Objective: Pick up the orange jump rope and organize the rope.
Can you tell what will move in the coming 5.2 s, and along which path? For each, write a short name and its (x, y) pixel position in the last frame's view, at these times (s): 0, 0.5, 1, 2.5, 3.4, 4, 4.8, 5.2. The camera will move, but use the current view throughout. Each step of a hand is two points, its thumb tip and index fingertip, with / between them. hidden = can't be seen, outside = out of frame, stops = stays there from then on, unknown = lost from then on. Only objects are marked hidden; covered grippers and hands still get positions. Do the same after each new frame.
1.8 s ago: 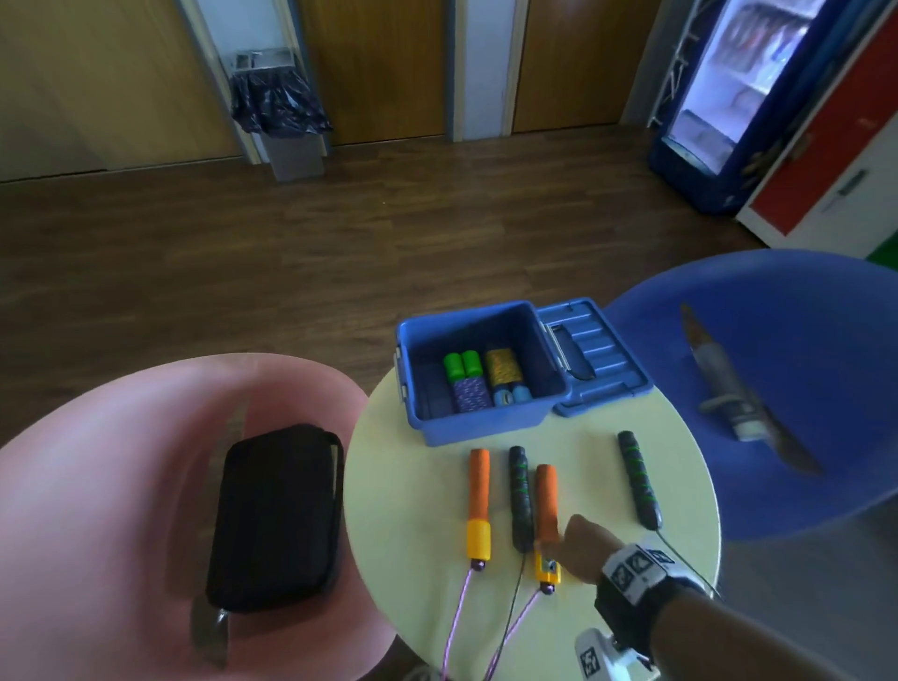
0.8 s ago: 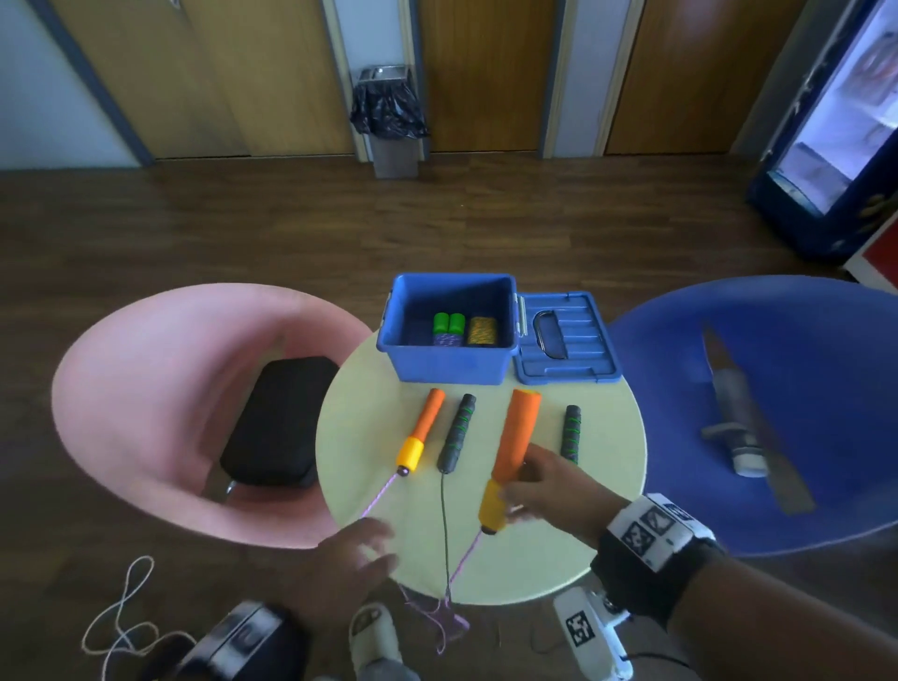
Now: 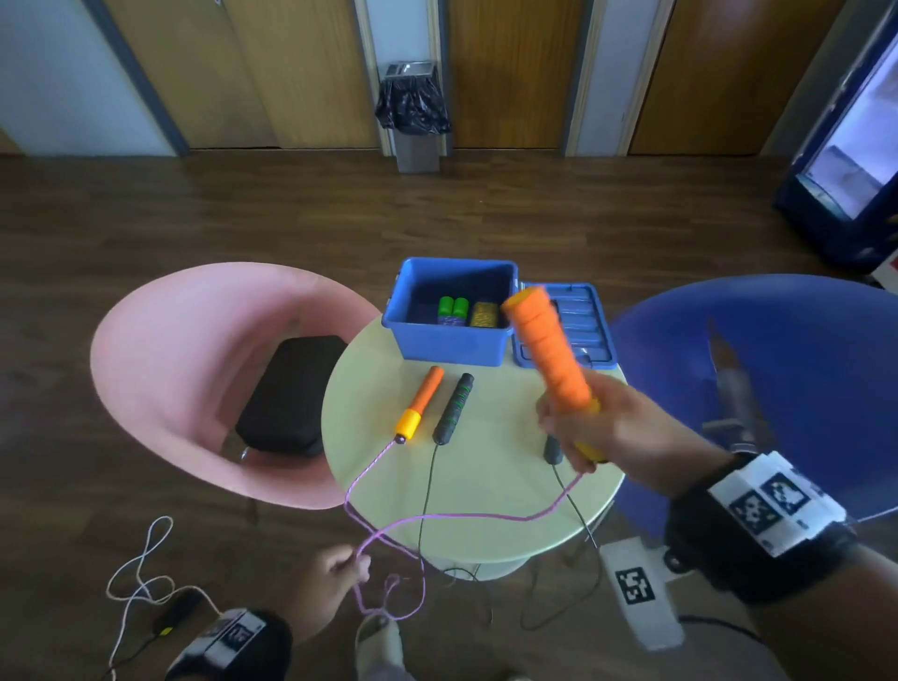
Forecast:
orange-handled jump rope with pink cord: (556, 376) (461, 423) (568, 329) (438, 376) (478, 318) (401, 426) (361, 432) (322, 498)
left hand: (378, 554)/(365, 584) (380, 543)/(367, 567) (286, 594)/(280, 621) (323, 594)/(308, 617) (312, 508)/(300, 531) (377, 411)/(375, 387) (347, 470)/(347, 422) (308, 540)/(324, 471)
right hand: (537, 438)/(536, 422) (476, 490)/(465, 485) (527, 385)/(498, 348) (426, 419)/(434, 432) (422, 333)/(433, 348) (358, 434)/(370, 446) (356, 426)/(344, 462) (330, 526)/(360, 479)

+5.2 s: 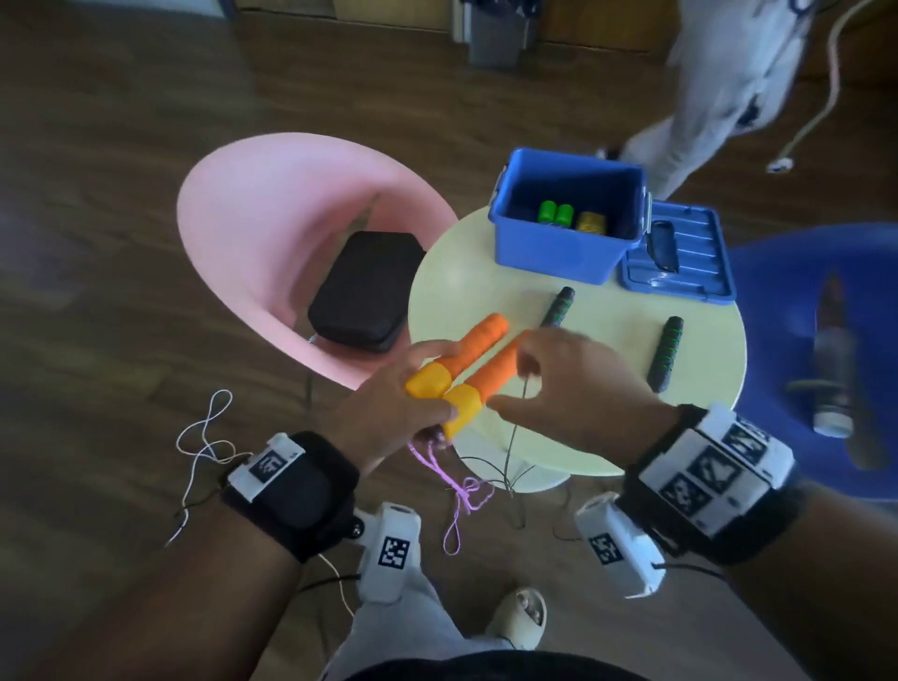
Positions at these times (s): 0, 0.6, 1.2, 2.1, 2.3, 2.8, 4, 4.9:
orange-handled jump rope with pink cord: (467, 379) (544, 363) (580, 501) (729, 476) (690, 472) (621, 520) (597, 520) (756, 439)
left hand: (454, 417)/(468, 353) (358, 421)/(355, 448) (511, 411)/(478, 437) (332, 463)/(331, 482) (405, 444)/(407, 457) (564, 436)/(540, 449) (539, 461)/(504, 462) (355, 454)/(346, 483)
right hand: (481, 407)/(504, 367) (559, 401)/(557, 365) (558, 516)/(541, 433) (673, 359)/(745, 381) (628, 413)/(658, 438) (599, 422)/(626, 456) (526, 463)/(544, 468) (747, 308)/(795, 351)

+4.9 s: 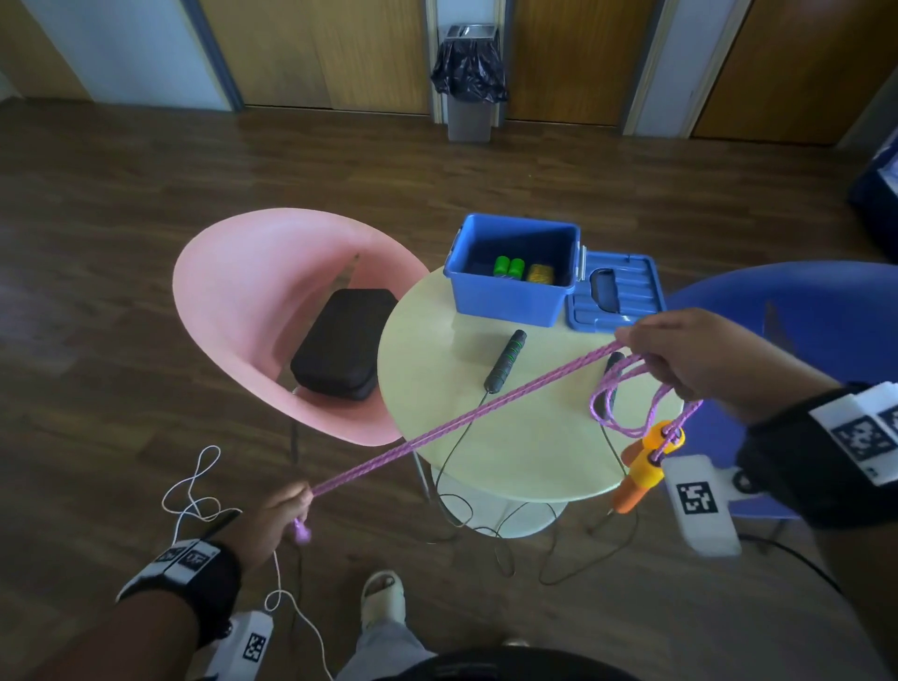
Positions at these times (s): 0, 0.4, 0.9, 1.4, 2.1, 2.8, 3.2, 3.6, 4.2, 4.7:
orange-handled jump rope with pink cord: (643, 447) (619, 446) (601, 456) (650, 475) (627, 497) (570, 504) (649, 504) (528, 533) (578, 507) (614, 504)
left hand: (314, 487)/(304, 514) (269, 514)/(277, 518) (251, 504)/(266, 506) (193, 445)/(198, 453) (332, 500)/(325, 508) (454, 429)/(446, 447) (353, 486)/(309, 511) (549, 469)/(548, 443) (623, 393)/(610, 424) (578, 313)/(572, 350)
right hand: (614, 336)/(648, 368) (616, 313)/(660, 338) (590, 331)/(636, 358) (616, 394)/(651, 420) (568, 422)/(609, 442) (561, 410)/(539, 386) (566, 381)/(560, 402) (512, 387)/(521, 415) (579, 511)/(578, 495) (593, 484)/(580, 452)

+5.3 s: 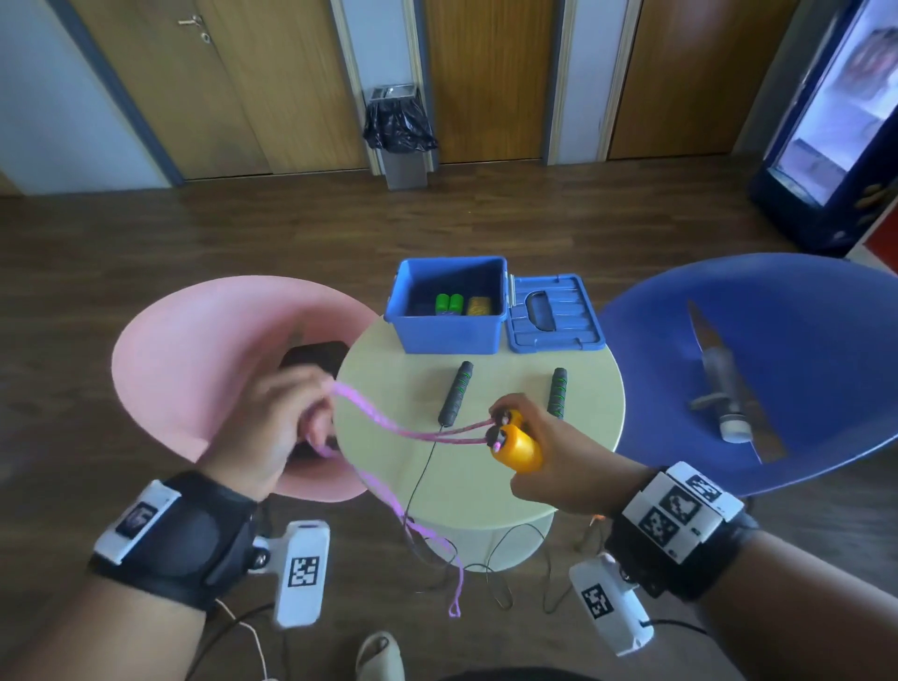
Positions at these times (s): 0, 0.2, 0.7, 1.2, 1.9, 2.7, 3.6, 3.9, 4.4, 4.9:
orange-handled jump rope with pink cord: (514, 445) (478, 444) (466, 426) (451, 411) (448, 403) (433, 406) (439, 405) (460, 375) (523, 341) (535, 327)
left hand: (355, 391)/(346, 421) (429, 454)/(437, 438) (452, 393)/(465, 411) (414, 382)/(428, 392) (407, 360)/(442, 386) (401, 363)/(406, 363) (403, 362)/(413, 362) (384, 357)/(398, 403) (453, 380)/(465, 413) (454, 405)/(434, 441)
right hand: (509, 485)/(486, 413) (482, 477)/(451, 403) (463, 446)/(438, 345) (444, 445)/(447, 372) (471, 426)/(477, 395) (437, 444)/(451, 387) (466, 429)/(473, 397) (487, 418)/(488, 399) (509, 374)/(446, 335) (557, 362)/(555, 353)

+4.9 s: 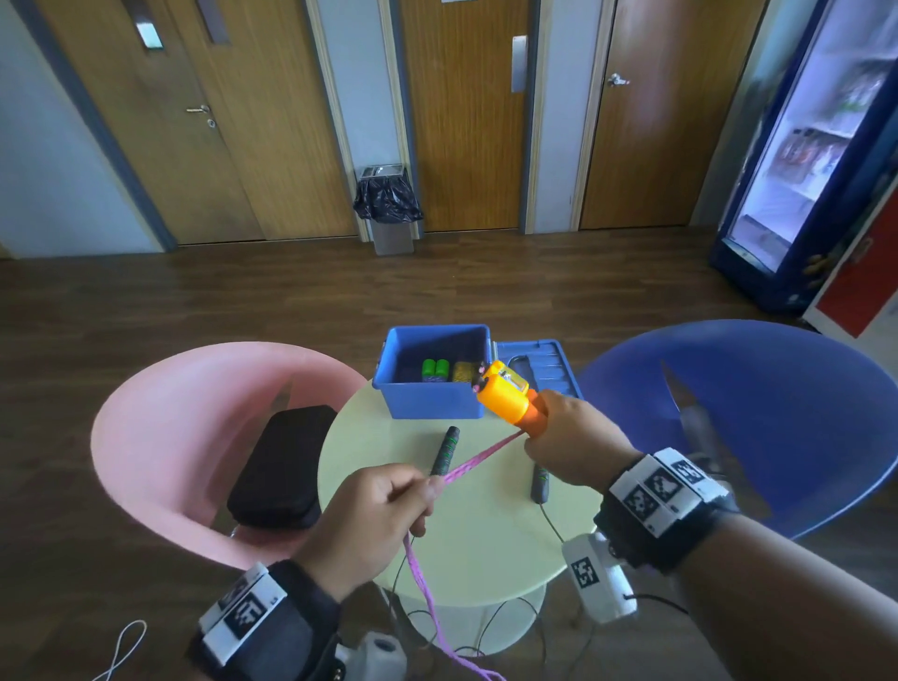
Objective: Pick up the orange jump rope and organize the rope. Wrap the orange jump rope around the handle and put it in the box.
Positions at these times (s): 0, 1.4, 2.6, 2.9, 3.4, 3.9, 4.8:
orange-handled jump rope with pink cord: (516, 402) (472, 451) (435, 402) (437, 392) (475, 386) (458, 482) (441, 528)
left hand: (442, 480)/(424, 516) (452, 496)/(402, 514) (453, 441)/(448, 480) (447, 426)/(460, 442) (464, 484)/(477, 510) (463, 498)/(437, 509) (449, 479)/(415, 499)
right hand: (538, 432)/(536, 424) (515, 452)/(508, 438) (451, 432)/(466, 412) (455, 422)/(468, 408) (505, 409)/(511, 398) (493, 487)/(486, 474) (476, 512)/(470, 487)

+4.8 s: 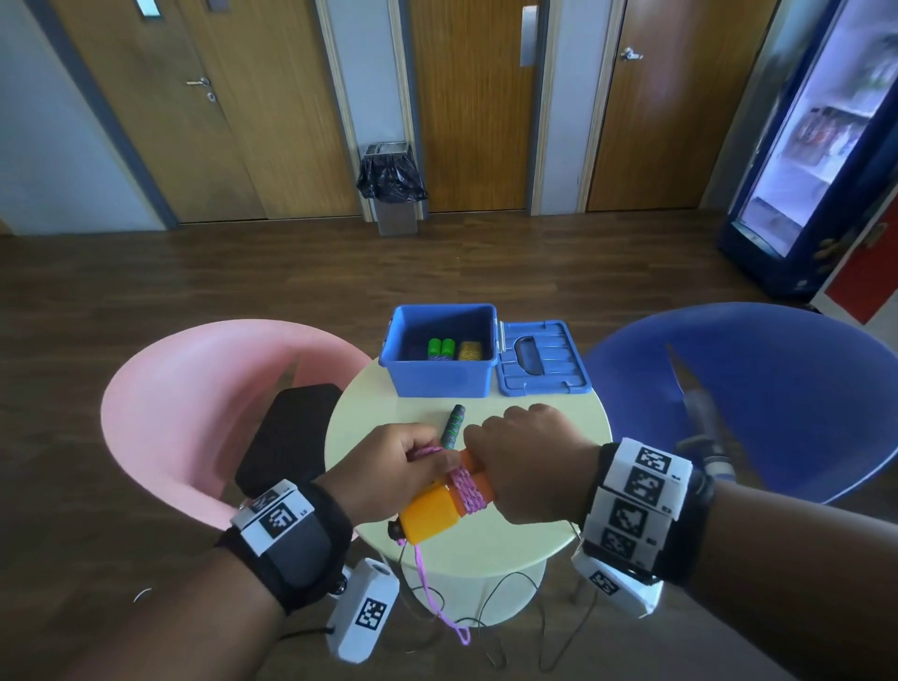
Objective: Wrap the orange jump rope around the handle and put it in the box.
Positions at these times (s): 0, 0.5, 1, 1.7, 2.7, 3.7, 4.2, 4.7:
orange-handled jump rope with pink cord: (452, 498) (427, 480) (413, 397) (462, 368) (453, 503) (418, 422) (415, 368) (452, 399)
left hand: (459, 451)/(426, 470) (429, 423)/(422, 444) (461, 429)/(450, 431) (464, 454)/(473, 492) (470, 447)/(460, 475) (438, 398)/(456, 400) (442, 404)/(465, 418) (465, 437)/(459, 465)
right hand: (486, 484)/(480, 459) (467, 464)/(464, 436) (447, 415)/(464, 386) (500, 383)/(506, 372) (495, 486)/(494, 467) (445, 448)/(464, 395) (459, 387)/(473, 367) (502, 404)/(500, 400)

